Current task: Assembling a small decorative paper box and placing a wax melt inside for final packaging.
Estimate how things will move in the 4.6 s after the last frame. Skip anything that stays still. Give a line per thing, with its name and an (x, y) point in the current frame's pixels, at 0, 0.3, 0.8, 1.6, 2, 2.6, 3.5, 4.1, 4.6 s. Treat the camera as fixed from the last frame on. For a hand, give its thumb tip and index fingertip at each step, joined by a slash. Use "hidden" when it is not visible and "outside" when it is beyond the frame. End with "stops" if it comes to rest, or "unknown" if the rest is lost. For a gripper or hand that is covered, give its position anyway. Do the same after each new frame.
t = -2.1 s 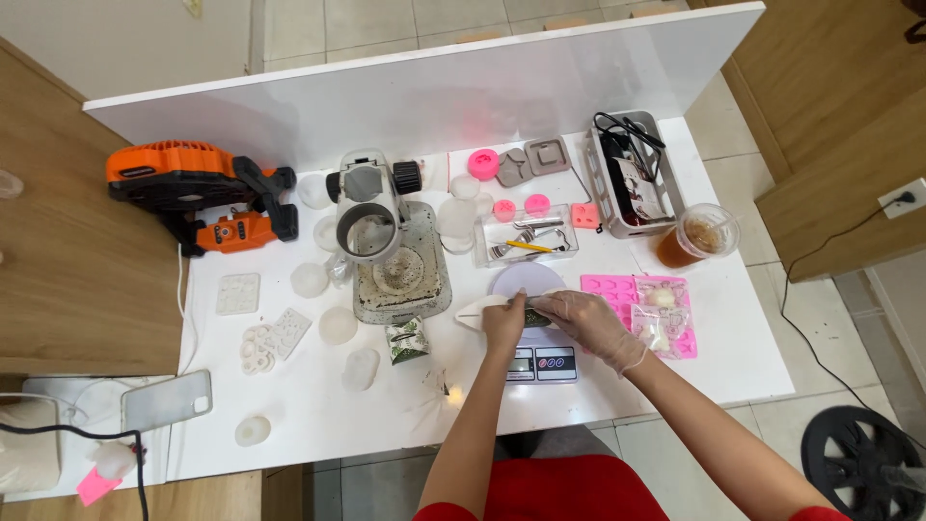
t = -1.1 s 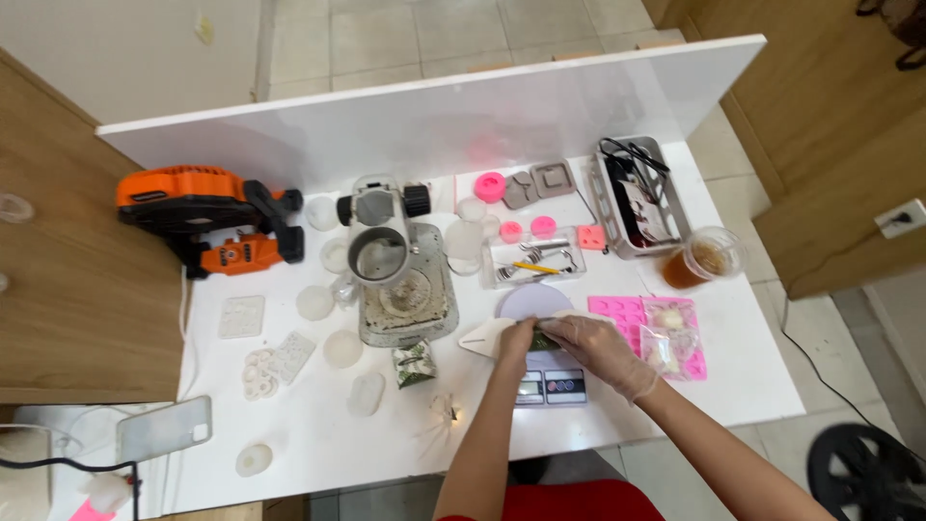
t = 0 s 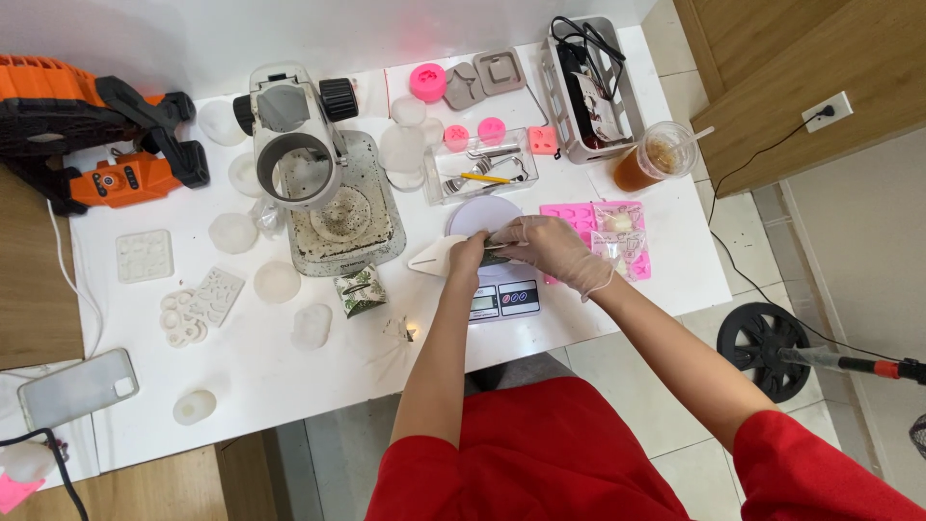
left hand: (492, 229)/(476, 243) (494, 229)/(478, 243) (491, 231)/(476, 245) (475, 220)/(476, 241) (484, 215)/(482, 239) (497, 222)/(478, 240) (486, 250)/(489, 240) stops

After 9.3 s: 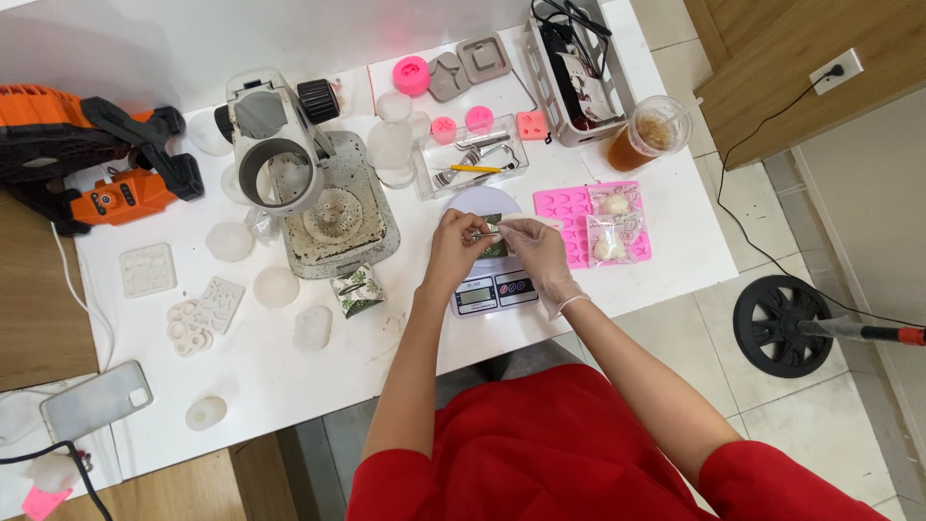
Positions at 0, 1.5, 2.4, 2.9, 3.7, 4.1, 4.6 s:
left hand: (494, 244)/(487, 234) (490, 238)/(483, 237) (491, 237)/(497, 216) (490, 238)/(499, 222) stops

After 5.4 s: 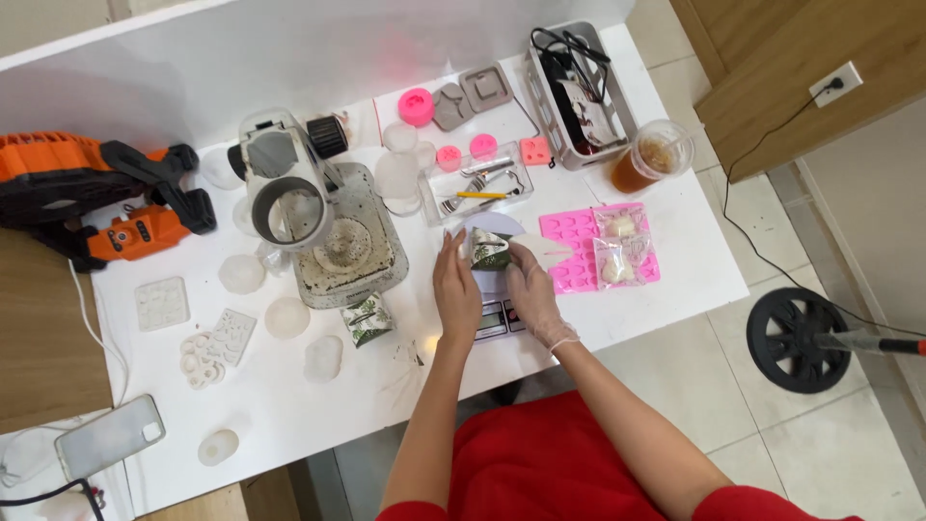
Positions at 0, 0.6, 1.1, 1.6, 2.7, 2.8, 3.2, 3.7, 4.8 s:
green and white paper box: (491, 252) (483, 294) (456, 412) outside (536, 392) (536, 379) (545, 270) (553, 249) (520, 291)
left hand: (464, 251)/(466, 228) (532, 298)/(434, 238) (487, 359)/(439, 312) (424, 346)/(478, 311) (480, 330)/(503, 319) (468, 322)/(508, 316) (477, 334)/(494, 334) (487, 330)/(499, 335) (485, 370)/(503, 360)
right hand: (513, 266)/(508, 245) (504, 252)/(499, 238) (489, 324)/(478, 332) (543, 334)/(510, 277) (516, 325)/(505, 305) (521, 322)/(510, 296) (509, 261)/(515, 221) (504, 241)/(514, 189) (635, 248)/(639, 258)

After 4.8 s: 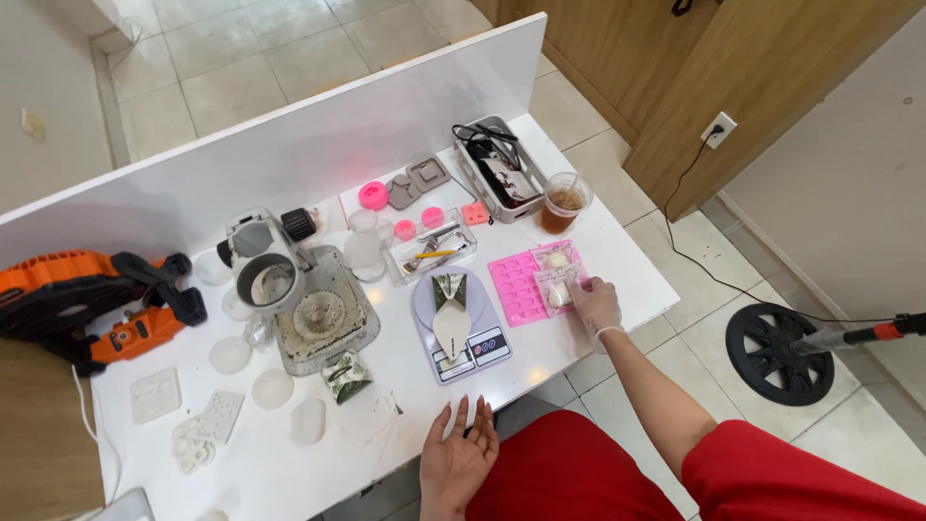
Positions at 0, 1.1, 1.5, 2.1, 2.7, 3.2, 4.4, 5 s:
white wax melt in clear bag: (558, 291) (533, 302) (464, 343) (464, 355) (464, 357) (459, 347) (469, 350) (456, 343)
left hand: (449, 409)/(466, 399) (479, 364)/(473, 358) (448, 350)/(435, 336) (440, 354)/(451, 350) (434, 358)/(426, 326) (440, 357)/(421, 326) (440, 349)/(434, 323) (475, 353)/(431, 315)
right hand: (569, 281)/(578, 291) (553, 283)/(553, 285) (487, 325)/(488, 318) (482, 337)/(476, 350) (482, 342)/(473, 310) (489, 328)/(483, 295) (487, 311)/(485, 290) (479, 331)/(476, 306)

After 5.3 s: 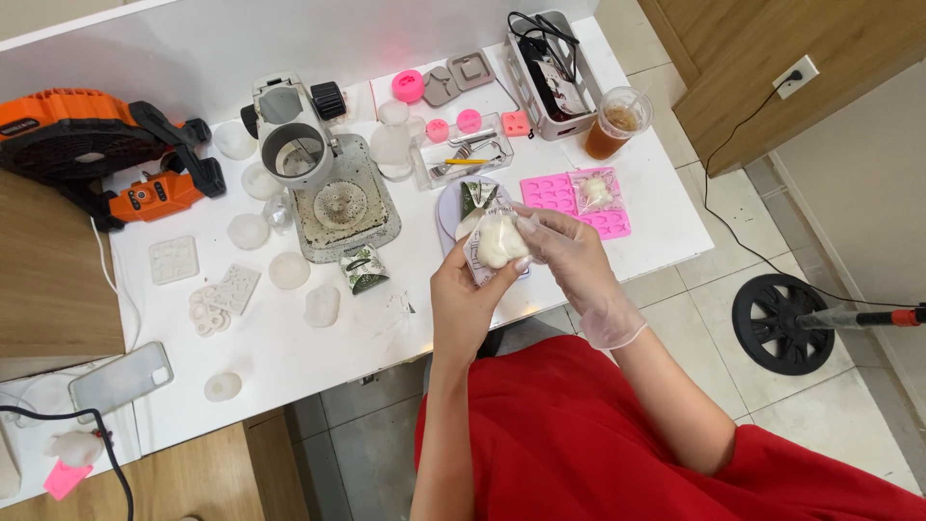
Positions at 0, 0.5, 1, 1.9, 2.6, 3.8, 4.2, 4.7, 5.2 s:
green and white paper box: (476, 200) (476, 200) (476, 200) (476, 200) (476, 200) (521, 224) stops
white wax melt in clear bag: (498, 240) (513, 256) (521, 262) (536, 258) (559, 243) (548, 217) (547, 227) (537, 230) (531, 235)
left hand: (526, 266)/(496, 230) (488, 248)/(510, 253) (477, 235)/(514, 235) (486, 239)/(496, 241) (485, 244)/(482, 178) (522, 264)/(483, 228) (548, 255)/(495, 207) (559, 273)/(483, 196) (549, 276)/(485, 201)
right hand: (525, 227)/(522, 212) (528, 250)/(527, 213) (552, 245)/(531, 228) (580, 227)/(545, 232) (585, 222)/(560, 221) (566, 191)/(543, 193) (557, 212)/(544, 202) (532, 227)/(535, 207) (530, 230)/(531, 211)

